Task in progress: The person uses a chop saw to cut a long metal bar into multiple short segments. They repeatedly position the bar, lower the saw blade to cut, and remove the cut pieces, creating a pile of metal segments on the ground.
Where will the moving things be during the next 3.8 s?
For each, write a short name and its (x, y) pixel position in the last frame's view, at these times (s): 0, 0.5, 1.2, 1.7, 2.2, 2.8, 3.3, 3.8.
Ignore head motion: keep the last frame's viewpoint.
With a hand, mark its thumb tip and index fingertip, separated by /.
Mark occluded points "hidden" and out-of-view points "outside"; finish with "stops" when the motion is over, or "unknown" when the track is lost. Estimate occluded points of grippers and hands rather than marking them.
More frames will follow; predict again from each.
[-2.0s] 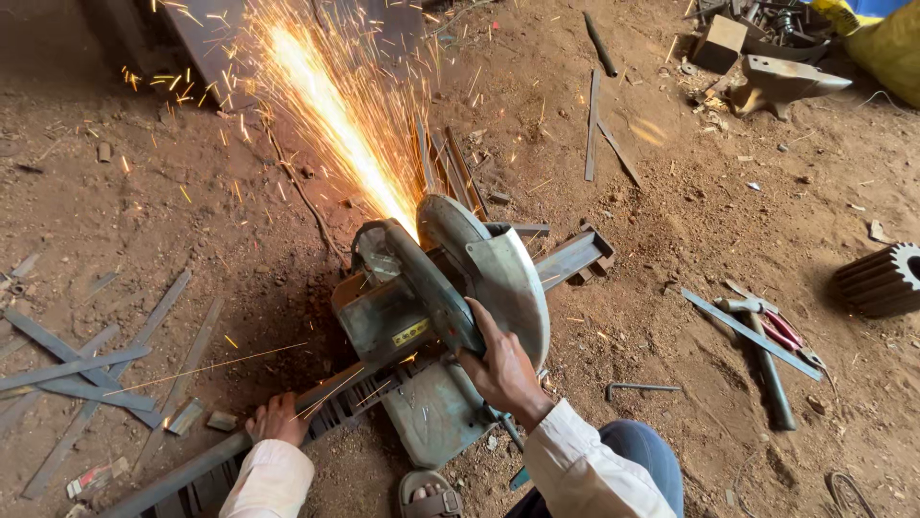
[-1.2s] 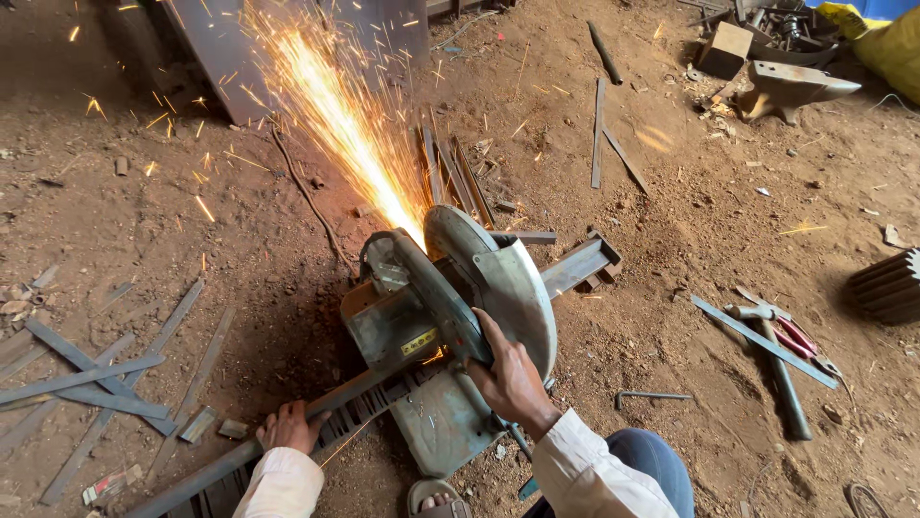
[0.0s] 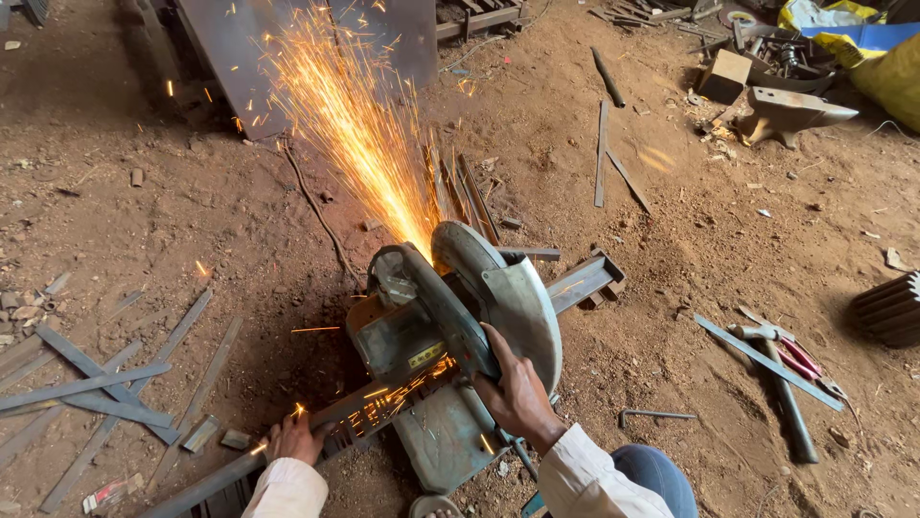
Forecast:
long square metal bar: (298, 432) (298, 430) (303, 421) (306, 420) (307, 419) (312, 416) (315, 413) (322, 408)

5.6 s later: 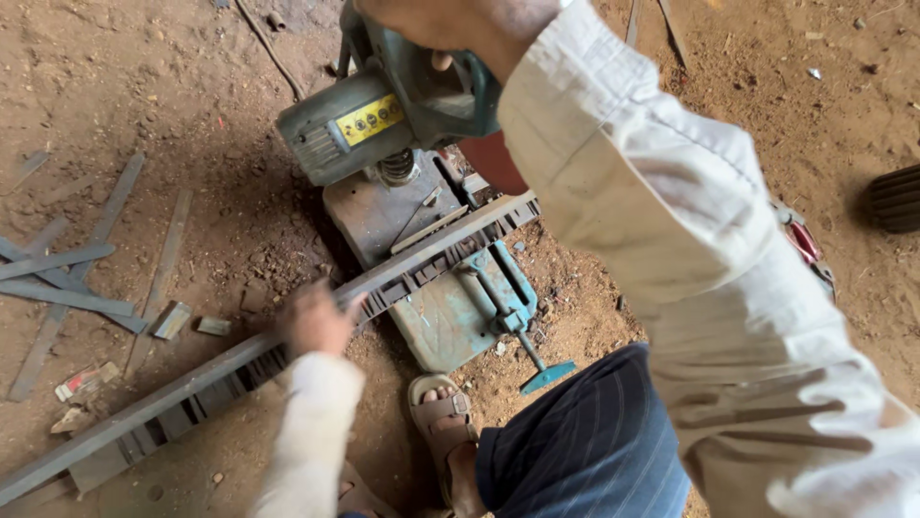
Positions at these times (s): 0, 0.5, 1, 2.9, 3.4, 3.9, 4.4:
grey-green chop saw: (420, 122) (418, 130) (416, 137) (484, 212) (484, 208) (486, 224) (475, 212)
long square metal bar: (280, 334) (266, 334) (259, 342) hidden hidden hidden (275, 324)
left hand: (356, 300)/(317, 286) (273, 334)/(234, 339) (290, 322)/(254, 329) unknown

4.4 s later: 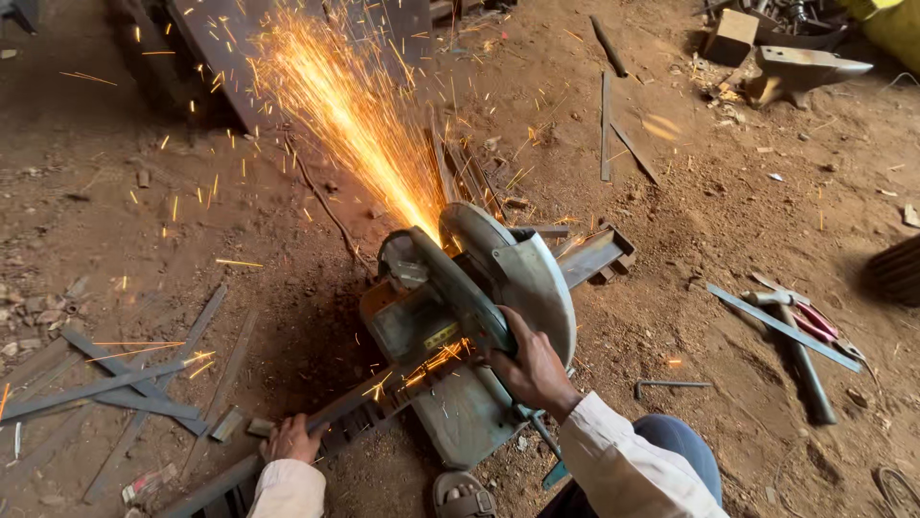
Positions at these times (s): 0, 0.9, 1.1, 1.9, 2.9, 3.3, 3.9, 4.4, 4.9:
grey-green chop saw: (469, 298) (467, 298) (467, 298) (466, 297) (434, 243) (429, 243) (436, 252) (436, 251) (440, 264)
long square metal bar: (313, 424) (317, 418) (317, 416) (320, 412) (308, 423) (325, 409) (315, 420) (305, 425) (295, 430)
left hand: (332, 414)/(306, 409) (332, 411)/(306, 407) (331, 411)/(307, 409) (331, 408)/(304, 405) (311, 435)/(273, 430) (416, 366)/(385, 365) (345, 413)/(310, 410) (366, 394)/(336, 404) (384, 382)/(360, 384)
right hand: (493, 354)/(496, 308) (493, 353)/(497, 307) (494, 354)/(498, 308) (495, 357)/(499, 311) (415, 184)/(420, 173) (404, 184)/(405, 174) (404, 190)/(416, 180) (409, 198)/(418, 161) (441, 256)/(450, 222)

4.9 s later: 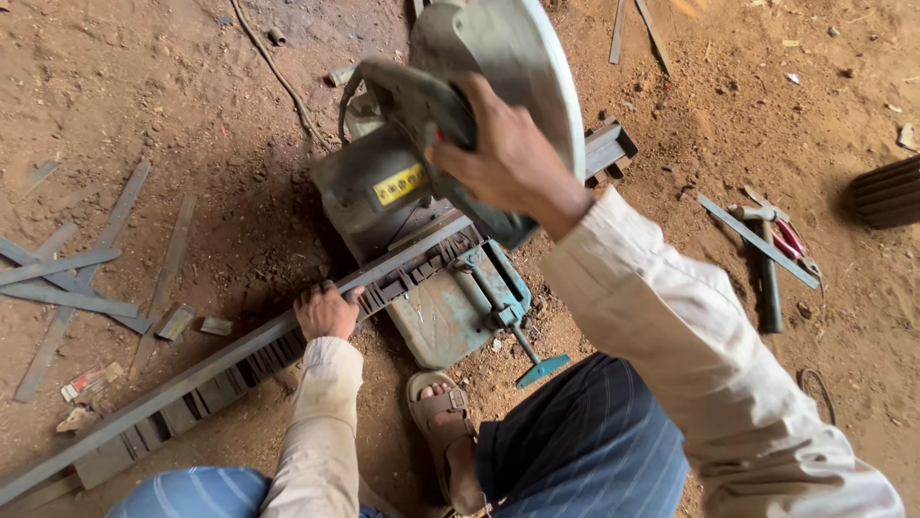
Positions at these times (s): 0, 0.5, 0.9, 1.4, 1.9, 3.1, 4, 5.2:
grey-green chop saw: (438, 155) (453, 198) (465, 208) (469, 210) (463, 209) stops
long square metal bar: (259, 338) (243, 354) (275, 343) (252, 476) (252, 476) (193, 383) (205, 379) (285, 323)
left hand: (356, 282)/(328, 283) (361, 282)/(323, 267) (356, 282)/(328, 269) (580, 264)/(562, 257) (586, 264)/(559, 265) (308, 318)/(279, 305) (306, 317)/(278, 294) (300, 315)/(275, 305)
right hand: (442, 144)/(453, 97) (482, 257)/(491, 204) (485, 267)/(493, 207) (539, 227)/(523, 196) (479, 249)/(474, 216) (502, 259)/(506, 209) (495, 268)/(504, 213) (494, 275)/(501, 219)

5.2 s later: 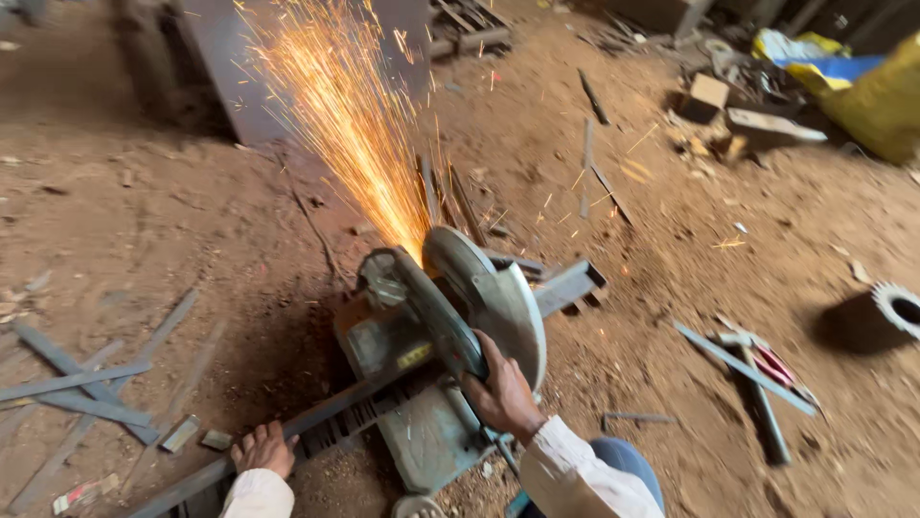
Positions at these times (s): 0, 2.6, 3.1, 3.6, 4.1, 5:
grey-green chop saw: (438, 317) hidden hidden hidden (398, 255) (434, 317)
long square metal bar: (282, 432) (276, 452) (281, 434) (349, 420) (302, 440) (211, 483)
left hand: (297, 431)/(275, 421) (286, 465)/(277, 451) (296, 445)/(271, 419) (222, 495)/(181, 505) (257, 471)/(231, 488) (269, 454)/(242, 457)

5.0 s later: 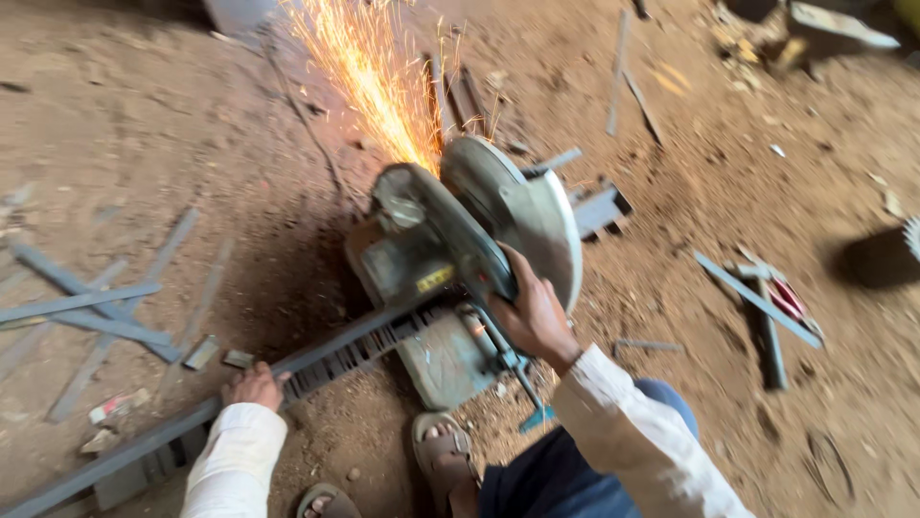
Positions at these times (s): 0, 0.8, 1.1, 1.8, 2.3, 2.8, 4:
long square metal bar: (237, 396) (226, 396) (224, 396) (245, 381) (251, 378) (257, 375) (266, 370)

